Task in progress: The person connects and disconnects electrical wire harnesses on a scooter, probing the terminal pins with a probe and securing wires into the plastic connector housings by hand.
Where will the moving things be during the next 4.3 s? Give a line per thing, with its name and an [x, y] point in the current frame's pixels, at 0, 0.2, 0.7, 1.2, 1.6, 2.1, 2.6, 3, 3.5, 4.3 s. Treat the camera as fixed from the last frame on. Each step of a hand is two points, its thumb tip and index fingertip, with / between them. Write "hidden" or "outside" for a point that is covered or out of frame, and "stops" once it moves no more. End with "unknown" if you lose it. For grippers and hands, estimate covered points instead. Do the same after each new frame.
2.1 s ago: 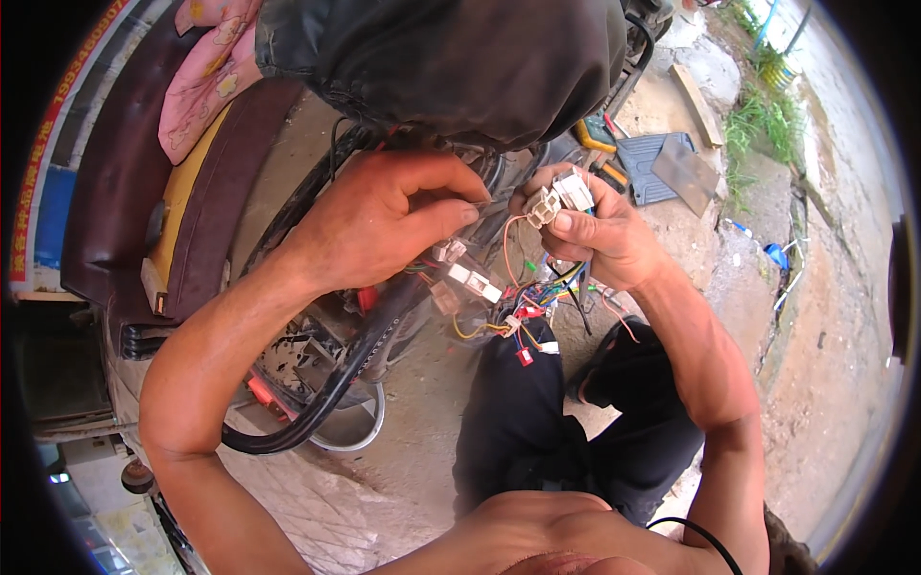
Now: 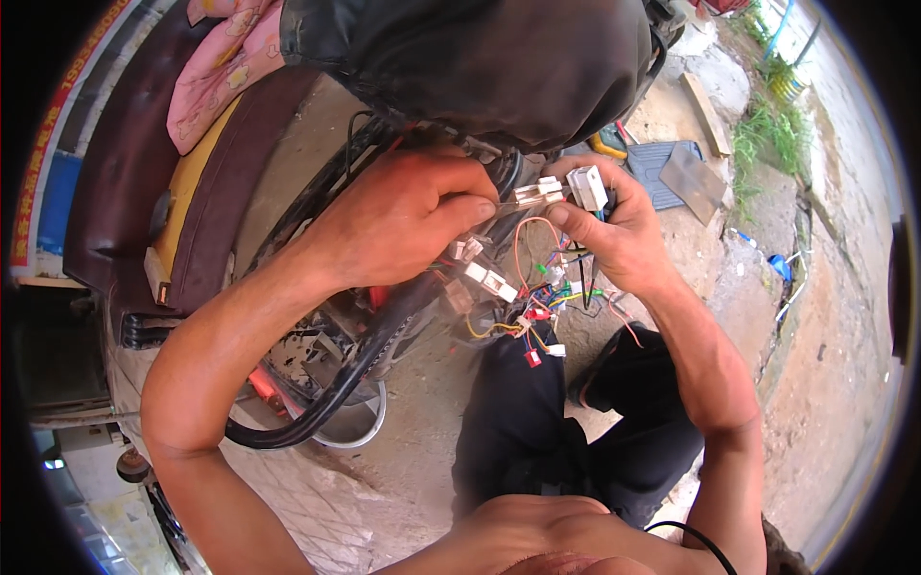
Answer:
beige plastic connector housing: [540, 193] [544, 191] [537, 192] [538, 190] [525, 200] [504, 222] [482, 240] [479, 244] [478, 242] [504, 205]
white multi-pin connector with wires: [587, 188] [591, 187] [588, 187] [591, 188] [581, 201] [559, 236] [538, 244] [536, 247] [534, 245] [561, 208]
multicolored wire harness with small plugs: [537, 306] [534, 307] [533, 307] [532, 307] [530, 308] [530, 317] [533, 323] [532, 325] [531, 323] [532, 315]
left hand: [482, 212]/[480, 208] [481, 210]/[478, 208] [482, 208]/[479, 207] [482, 209]/[479, 208] [484, 210]/[478, 208] [451, 225]/[461, 213] [436, 230]/[458, 216] [443, 230]/[456, 216] [432, 230]/[460, 218] [454, 224]/[465, 213]
right hand: [546, 213]/[546, 180] [555, 208]/[552, 179] [548, 208]/[548, 180] [551, 206]/[553, 179] [542, 220]/[545, 187] [519, 248]/[523, 204] [491, 269]/[495, 222] [489, 273]/[489, 223] [487, 274]/[486, 217] [509, 235]/[508, 192]

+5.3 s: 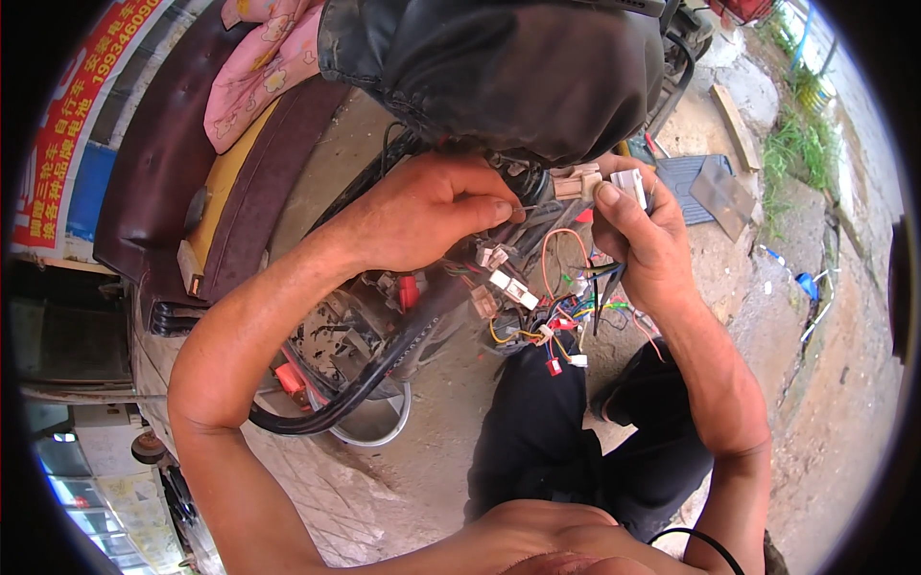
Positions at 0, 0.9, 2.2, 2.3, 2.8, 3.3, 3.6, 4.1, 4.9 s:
beige plastic connector housing: [576, 185] [561, 202] [545, 210] stops
white multi-pin connector with wires: [629, 188] [611, 200] [598, 212] [597, 210] [596, 206] [590, 207] [590, 201] [591, 199] [585, 205]
left hand: [503, 213]/[509, 215] [510, 218]/[504, 219] [510, 220]/[503, 218] [506, 220]/[502, 219] [500, 216]/[492, 214] stops
right hand: [602, 187]/[591, 174] [586, 194]/[573, 199] [561, 215]/[563, 208] [562, 214]/[562, 208] [564, 205]/[558, 195] [558, 212]/[553, 196] [558, 207]/[552, 197] [563, 200]/[552, 197] [552, 208]/[551, 197]

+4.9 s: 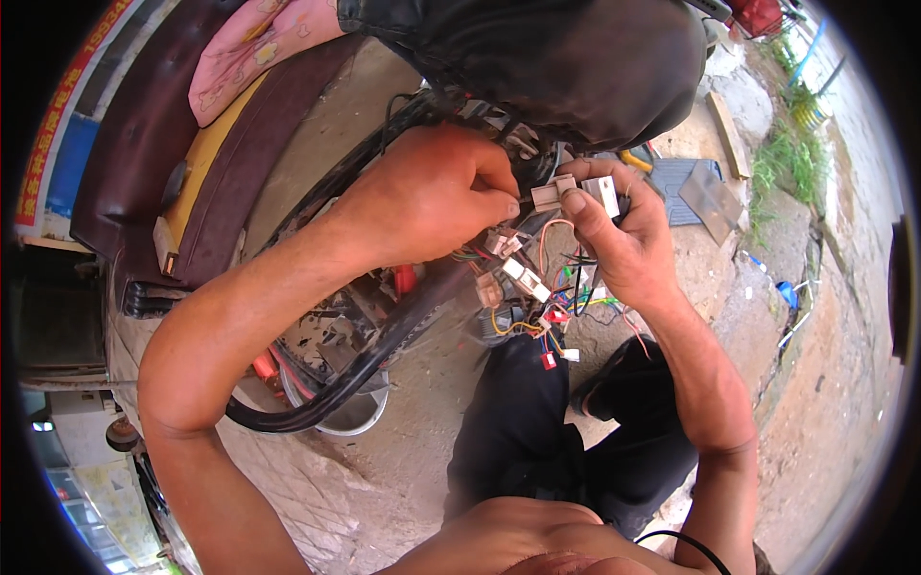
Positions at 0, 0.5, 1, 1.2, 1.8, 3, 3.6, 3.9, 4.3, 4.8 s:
beige plastic connector housing: [553, 196] [547, 196] [532, 211] [523, 213] [499, 223] [537, 180] hidden hidden hidden hidden
white multi-pin connector with wires: [600, 197] [594, 197] [577, 224] [566, 225] [552, 217] [582, 184] hidden hidden hidden hidden
multicolored wire harness with small plugs: [553, 312] [551, 310] [546, 329] [550, 328] [567, 313] [578, 300] [562, 290] [561, 284] [566, 285] [569, 287]
left hand: [506, 209]/[496, 203] [510, 207]/[498, 201] [492, 210]/[497, 195] [488, 208]/[496, 193] [480, 214]/[478, 203] [499, 195]/[504, 186] [513, 182]/[524, 160] [514, 185]/[527, 162] [510, 178]/[514, 153] [501, 182]/[511, 161]
right hand: [568, 197]/[564, 185] [559, 203]/[557, 184] [526, 245]/[531, 192] [518, 244]/[520, 196] [505, 246]/[508, 199] [555, 187]/[552, 159] [555, 200]/[553, 176] [553, 200]/[549, 180] [557, 183]/[556, 168] [561, 190]/[561, 163]

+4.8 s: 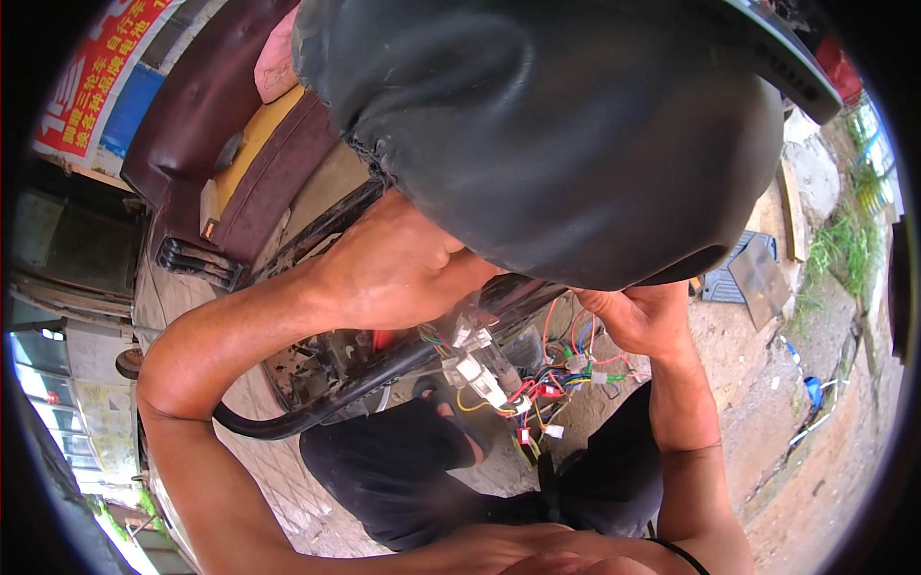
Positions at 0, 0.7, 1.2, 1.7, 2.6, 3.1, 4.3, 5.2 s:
beige plastic connector housing: hidden [522, 297] [522, 294] [548, 271] [544, 290] [542, 295] [539, 318] [551, 285]
white multi-pin connector with wires: hidden [592, 313] [591, 312] [619, 287] [617, 322] [625, 289] [605, 290] [651, 287]
left hand: [494, 259]/[513, 235] [481, 276]/[512, 257] [479, 274]/[506, 256] [446, 305]/[482, 292] [476, 254]/[486, 264] [480, 258]/[486, 264] [508, 292]/[535, 268] [468, 255]/[484, 259]
right hand: [567, 276]/[575, 245] [535, 332]/[529, 275] [532, 333]/[531, 275] [556, 302]/[570, 252] [580, 338]/[571, 309] [653, 244]/[593, 270] [560, 283]/[550, 294] [675, 264]/[630, 249]

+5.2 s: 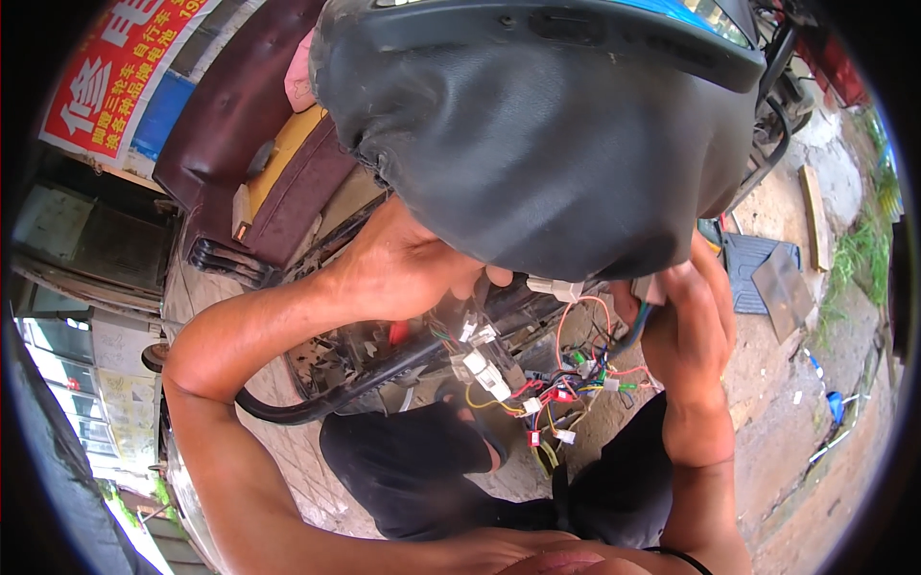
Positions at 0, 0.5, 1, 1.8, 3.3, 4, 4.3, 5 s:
white multi-pin connector with wires: [648, 289] [571, 393] [555, 366] [644, 267] hidden hidden hidden hidden
multicolored wire harness with small plugs: [557, 391] [556, 425] [551, 416] [563, 388] [548, 400] stops
left hand: [478, 258]/[492, 262] [492, 269]/[503, 277] [498, 273]/[513, 273] [496, 277]/[507, 279] [490, 265]/[508, 269] [498, 290]/[503, 288] [503, 287]/[515, 282] [504, 290]/[512, 287]
right hand: [670, 266]/[629, 252] [591, 380]/[510, 368] [551, 389]/[543, 333] [634, 278]/[647, 262] [561, 301]/[536, 289] [539, 309]/[557, 254] stops

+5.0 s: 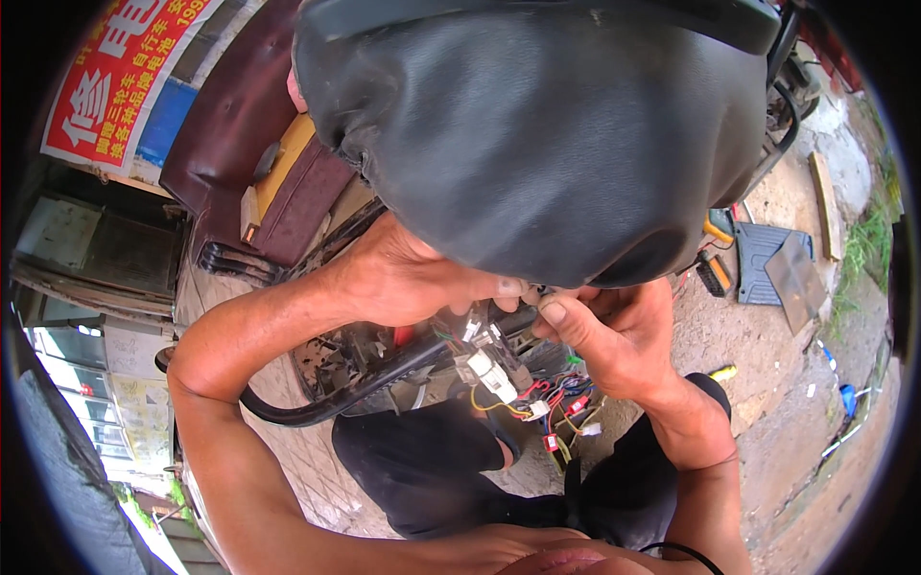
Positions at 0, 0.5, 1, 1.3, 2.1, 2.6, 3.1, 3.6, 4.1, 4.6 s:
beige plastic connector housing: hidden hidden hidden [561, 277] [543, 272] [544, 269] [543, 279] [543, 287] [543, 295] [515, 276]
left hand: [508, 288]/[517, 284] [518, 285]/[534, 274] [510, 287]/[527, 280] [508, 285]/[525, 265] [505, 280]/[527, 259] [508, 279]/[522, 262] [500, 284]/[541, 258] [489, 273]/[517, 242] [452, 287]/[475, 262] [443, 287]/[458, 261]
right hand: [550, 305]/[565, 246] [550, 305]/[563, 237] [570, 319]/[596, 256] [553, 313]/[586, 273] [544, 305]/[571, 251] [555, 305]/[574, 241] [579, 273]/[584, 240] [594, 280]/[596, 258] [631, 304]/[629, 253] [717, 319]/[712, 308]

